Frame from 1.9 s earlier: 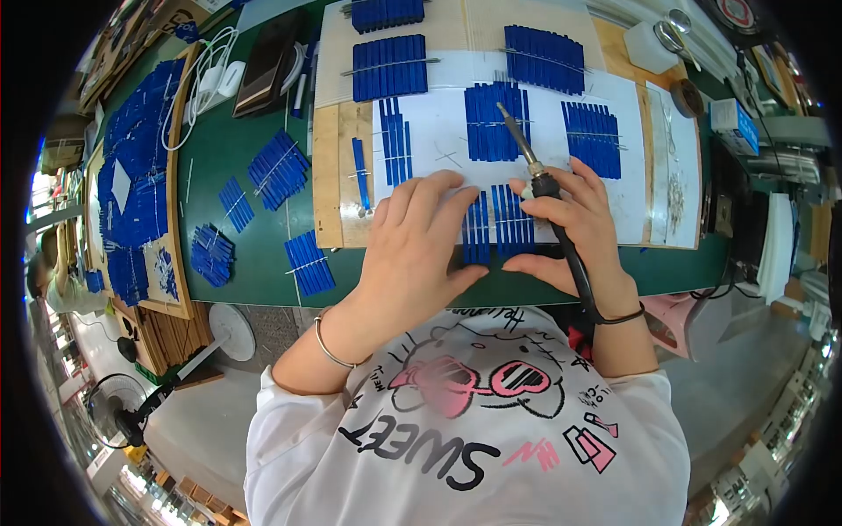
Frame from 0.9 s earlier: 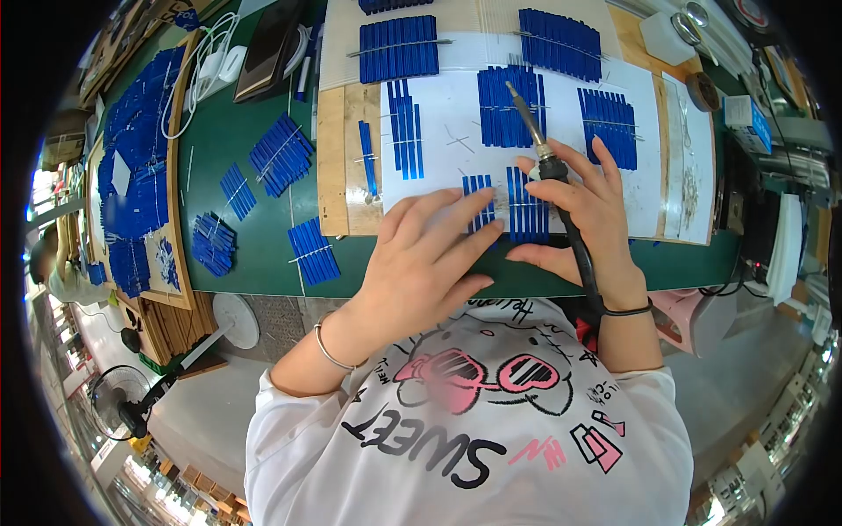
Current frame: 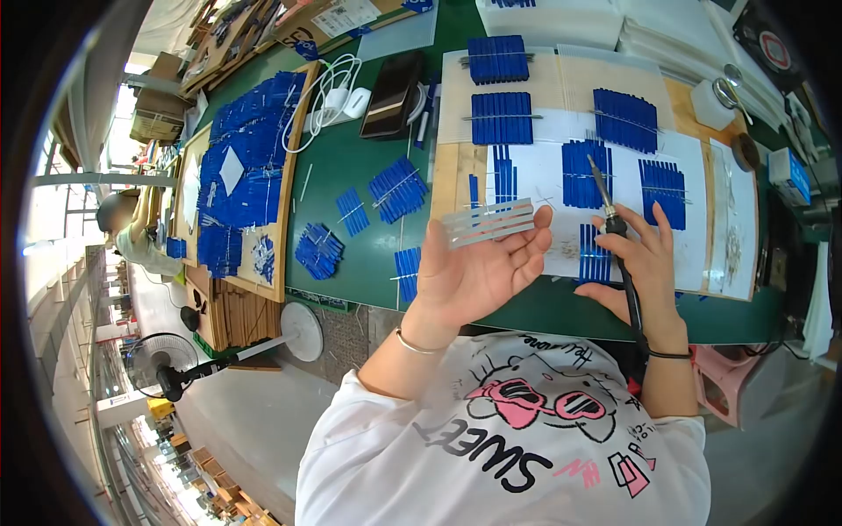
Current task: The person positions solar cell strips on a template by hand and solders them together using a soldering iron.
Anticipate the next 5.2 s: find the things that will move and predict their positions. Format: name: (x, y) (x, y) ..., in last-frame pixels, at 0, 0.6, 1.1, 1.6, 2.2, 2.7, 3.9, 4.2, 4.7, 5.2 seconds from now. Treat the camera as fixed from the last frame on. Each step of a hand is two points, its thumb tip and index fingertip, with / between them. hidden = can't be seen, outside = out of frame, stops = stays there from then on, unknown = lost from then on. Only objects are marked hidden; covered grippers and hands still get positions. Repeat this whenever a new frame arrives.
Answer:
soldering iron with black handle: (617, 234) (631, 236) (649, 236) (656, 234) (663, 237) (675, 238) (629, 297) (630, 299) (631, 299) (641, 304)
four-strip blue solar cell string: (488, 222) (531, 255) (570, 264) (570, 261) (560, 249) (576, 255) (581, 249) stops
left hand: (410, 219)/(531, 198) (493, 287)/(552, 215) (547, 298)/(546, 223) (555, 294)/(566, 259) (532, 262)/(552, 271) (553, 309)/(563, 279) (548, 295)/(565, 264) stops
right hand: (579, 289)/(604, 241) (595, 285)/(617, 241) (606, 276)/(631, 238) (622, 261)/(639, 236) (629, 259)/(645, 237) (661, 270)/(665, 225) (622, 299)/(618, 288) (625, 300)/(622, 289) (627, 299)/(625, 288) (636, 303)/(641, 292)

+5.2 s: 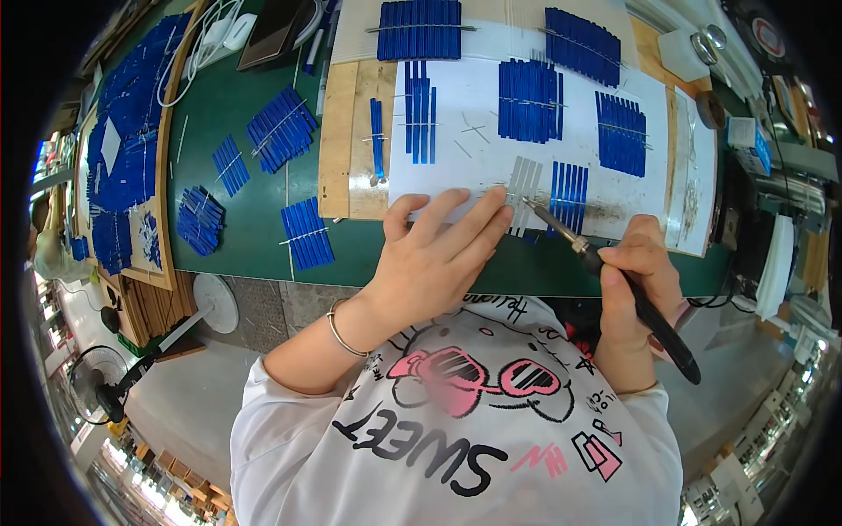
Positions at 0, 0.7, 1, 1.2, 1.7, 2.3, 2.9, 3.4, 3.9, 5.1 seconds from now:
soldering iron with black handle: (609, 270) (565, 179) (564, 179) (625, 187) (640, 189) (634, 189) (600, 177) (596, 178) (598, 179) (641, 270)
four-strip blue solar cell string: (522, 196) (518, 198) (521, 198) (521, 197) (469, 190) (508, 191) (521, 203) (537, 199) stops
left hand: (478, 248)/(501, 212) (494, 273)/(498, 246) (511, 226)/(514, 246) (511, 220)/(516, 240) (467, 244)/(451, 258) (485, 271)/(495, 184) (506, 240)/(528, 165) (504, 262)/(549, 202) (509, 269)/(552, 216) (504, 265)/(549, 217)
right hand: (602, 269)/(608, 255) (551, 195)/(548, 187) (556, 197)/(551, 188) (591, 195)/(595, 186) (612, 194)/(617, 180) (603, 193)/(612, 185) (547, 246)/(582, 191) (547, 243)/(578, 189) (546, 240)/(579, 190) (638, 275)/(631, 251)

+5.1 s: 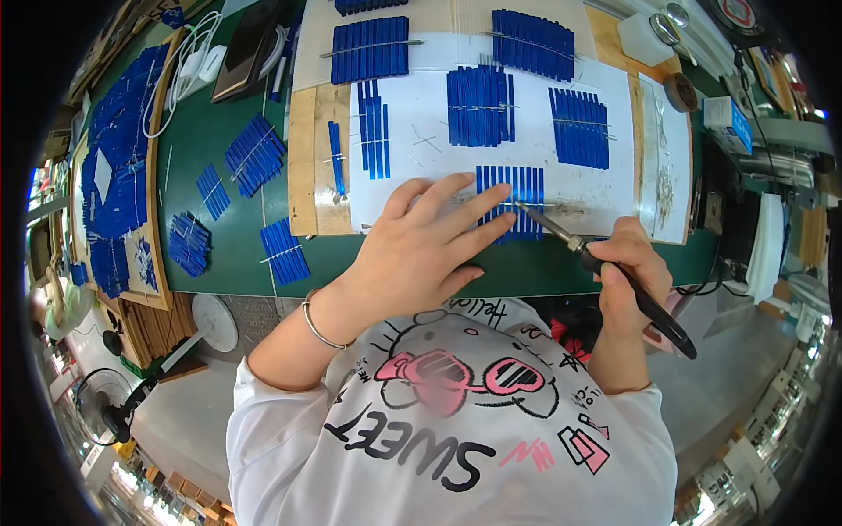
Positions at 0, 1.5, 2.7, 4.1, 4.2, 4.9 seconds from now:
soldering iron with black handle: (603, 264) (625, 209) (622, 207) stops
four-strip blue solar cell string: (492, 203) (492, 203) (489, 211) (345, 40) hidden hidden
five-strip blue solar cell string: (528, 204) (528, 204) (523, 212) (388, 44) stops
left hand: (468, 269)/(506, 219) (502, 172)/(509, 165) (515, 273)/(531, 245) (356, 63)/(372, 55) (369, 64)/(369, 35) (413, 78)/(426, 11)
right hand: (599, 270)/(591, 245) (621, 216)/(628, 183) (610, 212)/(624, 184) stops

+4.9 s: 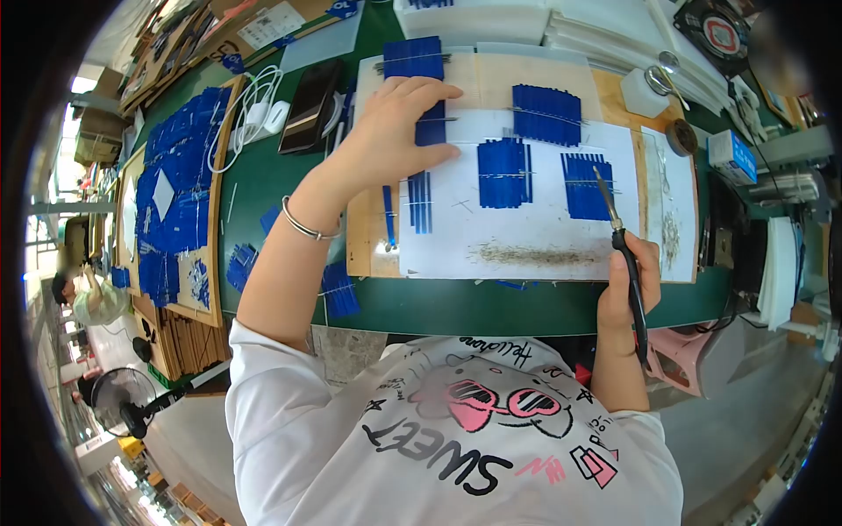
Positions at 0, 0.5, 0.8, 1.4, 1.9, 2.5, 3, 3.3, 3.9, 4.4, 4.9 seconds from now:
soldering iron with black handle: (622, 247) (625, 249) (630, 249) (568, 243) (550, 231) (606, 299) (569, 303) (567, 302) (567, 301) (579, 299) (588, 247)
wide blue solar cell string: (547, 114) (552, 117) (555, 114) (518, 255) stops
left hand: (450, 151)/(458, 94) (542, 146)/(550, 86) (541, 142)/(566, 84) (494, 306)/(500, 241) (494, 303)/(511, 257) (496, 312)/(511, 292) (476, 301)/(489, 269) (473, 302)/(486, 270) (473, 302)/(487, 268) (474, 300)/(487, 269) (483, 301)/(487, 253)
right hand: (614, 256)/(623, 233) (618, 255)/(625, 232) (621, 255)/(630, 232) (537, 281)/(549, 250) (514, 295)/(533, 244) (603, 301)/(596, 281) (552, 299)/(552, 289) (552, 296)/(551, 290) (554, 297)/(555, 287) (569, 297)/(568, 285) (577, 279)/(598, 230)

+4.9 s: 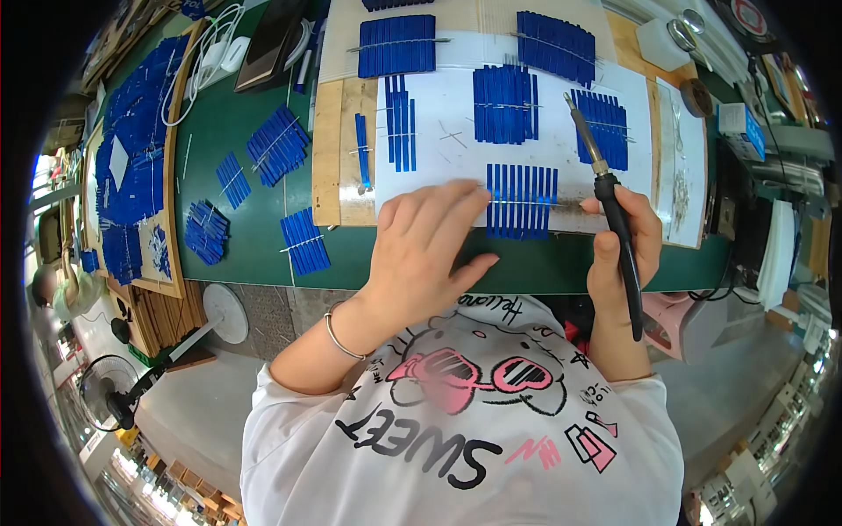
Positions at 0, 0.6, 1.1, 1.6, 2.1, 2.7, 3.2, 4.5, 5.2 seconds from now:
soldering iron with black handle: (609, 199) (637, 270) (637, 268) (607, 169) (620, 187) (618, 190) (616, 190) (628, 188) (637, 242)
wide blue solar cell string: (521, 201) (526, 194) (525, 194) (499, 205) (499, 206) (261, 146) (261, 146) hidden hidden
blue solar cell string: hidden hidden hidden hidden hidden hidden hidden (508, 189) (511, 214)
left hand: (477, 254)/(486, 196) (484, 255)/(495, 209) (517, 264)/(549, 236) (508, 279)/(532, 252) (513, 280)/(528, 252) (291, 187)/(301, 163) (274, 162)/(285, 143) (523, 262)/(534, 202) (501, 281)/(512, 248)
right hand: (597, 236)/(618, 180) (633, 266)/(636, 256) (620, 261)/(623, 252) (584, 202)/(591, 166) (596, 213)/(600, 192) (600, 211)/(597, 190) (598, 214)/(594, 192) (598, 206)/(617, 184) (616, 210)/(639, 192)

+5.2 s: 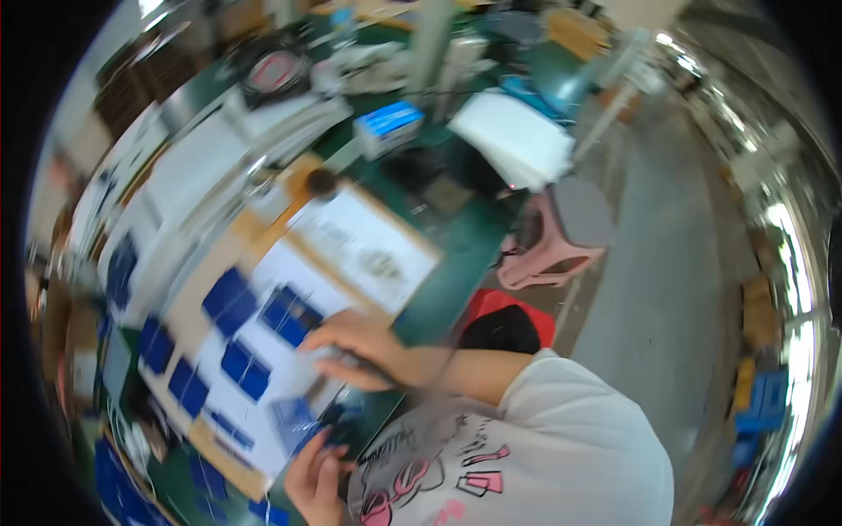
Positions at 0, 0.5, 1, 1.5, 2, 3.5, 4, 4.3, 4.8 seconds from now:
soldering iron with black handle: (353, 360) (341, 377) (318, 345) (300, 366) (296, 368) (296, 372) (293, 376) (296, 364) (299, 367)
blue solar cell string: (295, 423) (301, 406) stops
left hand: (326, 457)/(320, 433) (350, 446)/(316, 406) (345, 437)/(315, 408) (352, 433)/(314, 400) (341, 431)/(309, 405) (338, 439)/(304, 411) (337, 438)/(303, 412) (333, 439)/(299, 412) (344, 430)/(312, 400)
right hand: (321, 365)/(311, 348) (311, 382)/(299, 367) (331, 373)/(313, 359) (342, 416)/(302, 385) (337, 417)/(299, 389) (332, 418)/(298, 391) (333, 419)/(294, 395) (339, 415)/(296, 384) (335, 418)/(300, 384)

